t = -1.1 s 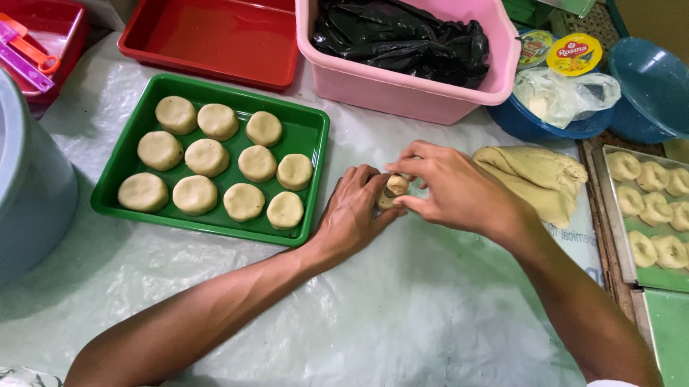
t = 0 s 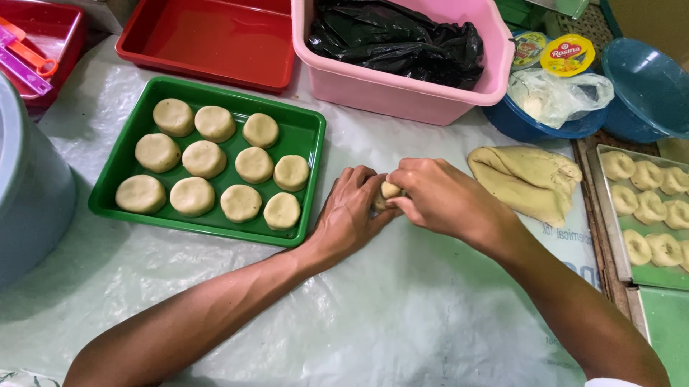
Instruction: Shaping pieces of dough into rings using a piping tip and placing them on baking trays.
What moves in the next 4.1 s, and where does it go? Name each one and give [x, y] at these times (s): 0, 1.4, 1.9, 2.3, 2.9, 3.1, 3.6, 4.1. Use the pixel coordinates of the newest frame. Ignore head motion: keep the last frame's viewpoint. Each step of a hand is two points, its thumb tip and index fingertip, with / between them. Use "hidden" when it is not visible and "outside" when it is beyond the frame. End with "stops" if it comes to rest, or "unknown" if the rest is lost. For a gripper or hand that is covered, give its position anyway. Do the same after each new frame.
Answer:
metal piping tip: [390, 191] [391, 191] [392, 195] [403, 188] [428, 175] [429, 175] [429, 179] [424, 184]
round piece of dough: [381, 200] [381, 200] [380, 200] [387, 196] [391, 195] [393, 194] stops
left hand: [396, 216]/[388, 181] [398, 215]/[387, 180] [397, 214]/[386, 180] [398, 212]/[389, 165] [395, 214]/[405, 172] [395, 206]/[409, 174] stops
right hand: [398, 204]/[404, 199] [400, 202]/[415, 198] [399, 208]/[403, 197] [398, 198]/[421, 195] [442, 164]/[433, 181] [442, 164]/[434, 182] [439, 170]/[433, 183] [434, 182]/[428, 185]

